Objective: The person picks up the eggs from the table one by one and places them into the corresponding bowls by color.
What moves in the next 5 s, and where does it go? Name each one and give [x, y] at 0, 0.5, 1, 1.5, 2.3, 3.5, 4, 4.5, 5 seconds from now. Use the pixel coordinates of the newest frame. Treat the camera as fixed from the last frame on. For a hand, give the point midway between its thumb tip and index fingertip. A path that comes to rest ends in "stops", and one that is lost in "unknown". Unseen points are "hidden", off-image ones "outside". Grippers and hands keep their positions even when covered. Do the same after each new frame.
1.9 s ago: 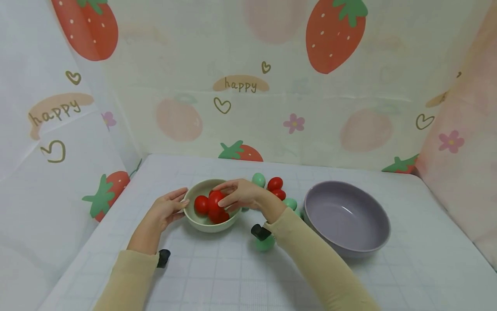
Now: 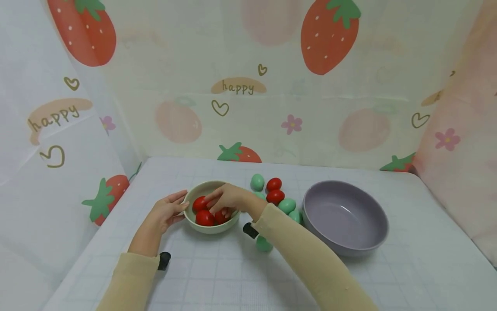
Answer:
red egg: [273, 185] [273, 185] [273, 185] [273, 185] [272, 185] [275, 169] [269, 169] [257, 172] [242, 180]
right hand: [207, 203] [232, 171] [269, 164] [272, 170] [270, 175] [272, 163] [266, 163] [255, 165] [240, 172]

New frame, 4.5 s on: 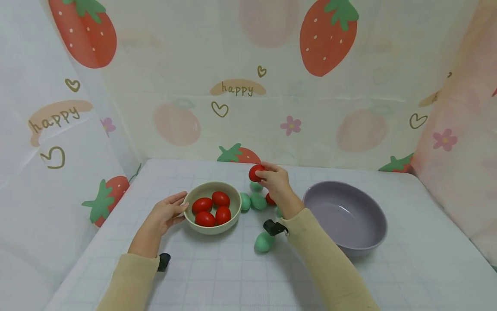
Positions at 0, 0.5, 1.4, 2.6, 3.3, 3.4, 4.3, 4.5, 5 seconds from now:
red egg: [257, 173] [242, 180] [221, 194] [212, 204] stops
right hand: [255, 166] [240, 172] [220, 187] [214, 194] [245, 170] [250, 169] [266, 184] stops

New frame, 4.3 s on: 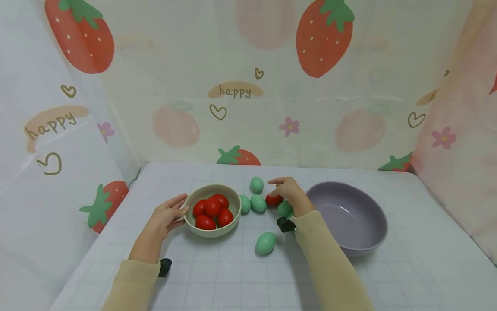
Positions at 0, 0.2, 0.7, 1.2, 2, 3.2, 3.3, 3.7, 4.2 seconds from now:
red egg: [273, 200] [273, 200] [272, 199] [271, 195] [268, 188] [229, 204] [226, 206] [223, 214] [218, 220]
right hand: [265, 186] [266, 189] [264, 190] [265, 185] [261, 180] [225, 195] [222, 199] [219, 203] [224, 202]

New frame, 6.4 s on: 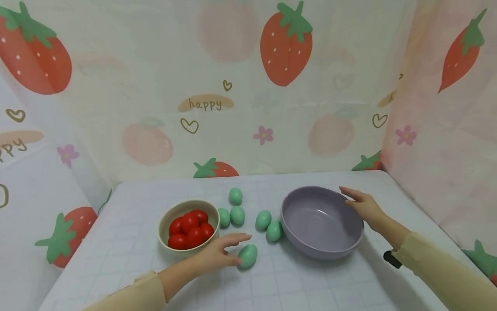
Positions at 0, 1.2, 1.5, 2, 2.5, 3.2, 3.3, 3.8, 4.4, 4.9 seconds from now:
green egg: [248, 257] [246, 256] [245, 255] [246, 239] [250, 229] [266, 217] [267, 216] [273, 214] [286, 210] [295, 208]
left hand: [245, 241] [249, 249] [247, 248] [248, 232] [252, 221] [264, 210] [265, 208] [271, 206] [282, 202] [290, 201]

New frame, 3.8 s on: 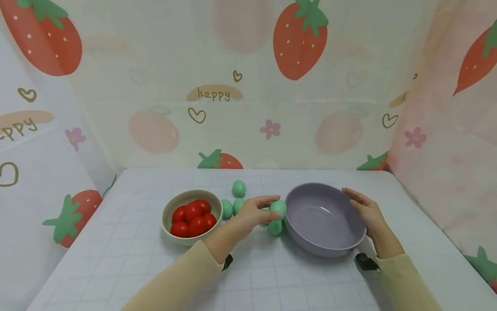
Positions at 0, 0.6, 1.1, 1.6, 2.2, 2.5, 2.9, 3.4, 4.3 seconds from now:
green egg: [277, 209] [290, 206] [299, 204] [309, 205] [318, 214] [315, 217] stops
left hand: [275, 201] [286, 198] [295, 197] [306, 199] [316, 208] [314, 211] [314, 213] [316, 213] [308, 199]

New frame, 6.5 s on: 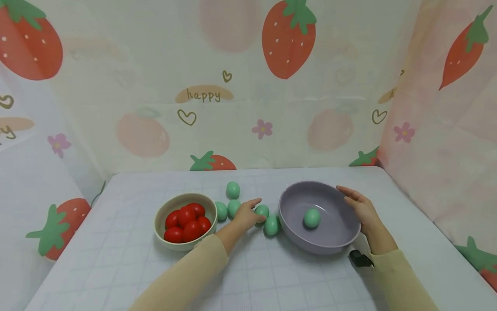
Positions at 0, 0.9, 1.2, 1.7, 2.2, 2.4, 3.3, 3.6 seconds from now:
green egg: [262, 213] [262, 213] [261, 212] [262, 204] [268, 194] [276, 193] [302, 195] [303, 198]
left hand: [260, 204] [260, 205] [259, 204] [260, 198] [265, 188] [272, 187] [296, 189] [297, 192]

